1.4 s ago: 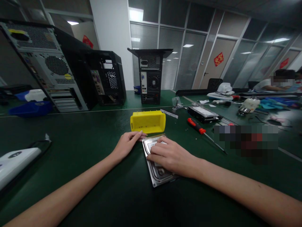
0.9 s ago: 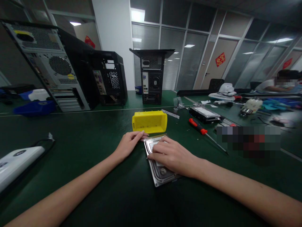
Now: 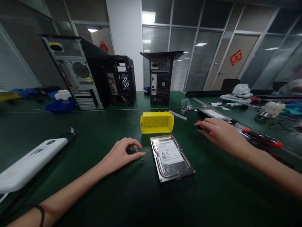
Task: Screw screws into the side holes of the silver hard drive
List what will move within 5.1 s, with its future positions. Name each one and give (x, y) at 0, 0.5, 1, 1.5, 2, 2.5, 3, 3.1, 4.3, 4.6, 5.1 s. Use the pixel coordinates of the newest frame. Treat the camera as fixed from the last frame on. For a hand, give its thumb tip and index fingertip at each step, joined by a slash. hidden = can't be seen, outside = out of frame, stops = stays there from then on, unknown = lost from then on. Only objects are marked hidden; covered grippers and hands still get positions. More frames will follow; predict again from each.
red and black screwdriver: (211, 134) (211, 134) (207, 136) (201, 139) (203, 135) (202, 135) (201, 136) stops
small metal screw: (143, 160) (143, 160) (143, 159) (144, 157) (157, 150) (157, 153) stops
left hand: (144, 153)/(142, 149) (143, 162)/(143, 159) (138, 160)/(144, 159) (140, 161)/(146, 160) (151, 153)/(158, 151) (151, 155)/(158, 153) stops
right hand: (199, 132)/(195, 126) (211, 138)/(214, 136) unknown

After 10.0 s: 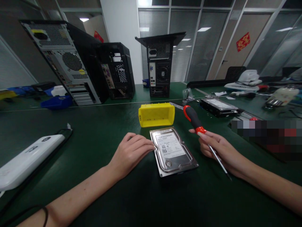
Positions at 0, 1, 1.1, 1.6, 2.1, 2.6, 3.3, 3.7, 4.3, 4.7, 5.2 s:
red and black screwdriver: (201, 131) (200, 131) (200, 131) (200, 132) (200, 132) (201, 131) (170, 101) (163, 107) (158, 114) (157, 116) (152, 119)
right hand: (200, 135)/(191, 131) (199, 135)/(190, 131) (199, 135)/(190, 131) (199, 136)/(190, 131) (199, 136)/(190, 132) (199, 136)/(190, 131) (163, 108)/(159, 107) (155, 109)/(156, 110) (150, 117)/(151, 115) (148, 119)/(149, 117) (144, 127)/(143, 118)

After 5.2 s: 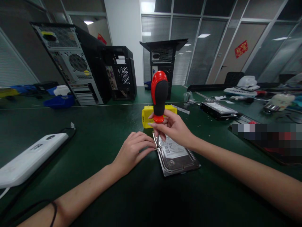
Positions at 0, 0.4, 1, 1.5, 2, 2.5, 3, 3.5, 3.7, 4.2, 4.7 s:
left hand: (154, 149)/(157, 148) (154, 149)/(158, 148) (154, 149)/(158, 148) (154, 149)/(158, 148) (154, 147)/(158, 146) (160, 148)/(161, 147) (160, 148)/(160, 148) (161, 147)/(160, 147) (158, 145)/(158, 143) (153, 138)/(157, 142) (153, 139)/(155, 144)
right hand: (151, 127)/(149, 118) (152, 128)/(144, 119) (154, 130)/(147, 123) (156, 131)/(152, 128) (155, 132)/(155, 128) (154, 133)/(153, 123) (160, 69)/(144, 64) (161, 70)/(144, 75) (160, 72)/(153, 78) (163, 78)/(151, 76) (164, 72)/(148, 76)

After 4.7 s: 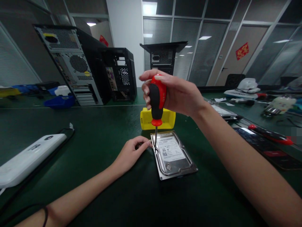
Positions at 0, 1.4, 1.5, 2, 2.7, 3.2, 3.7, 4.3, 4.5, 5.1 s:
left hand: (150, 142)/(152, 147) (155, 148)/(153, 155) (155, 148)/(153, 154) (156, 149)/(154, 154) (153, 145)/(153, 144) (158, 156)/(157, 147) stops
right hand: (159, 76)/(143, 80) (152, 82)/(148, 86) (150, 84)/(151, 86) (165, 65)/(146, 84) (161, 69)/(141, 82) (153, 79)/(144, 76) (151, 81)/(149, 88) (159, 71)/(148, 90) (156, 73)/(149, 94) (156, 76)/(145, 87)

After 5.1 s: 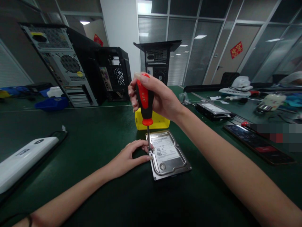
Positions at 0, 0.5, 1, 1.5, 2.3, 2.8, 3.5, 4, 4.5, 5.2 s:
right hand: (142, 76)/(133, 87) (143, 68)/(128, 81) (140, 76)/(130, 85) (149, 72)/(139, 87) (151, 70)/(147, 93) (149, 70)/(149, 97) (145, 71)/(147, 102) stops

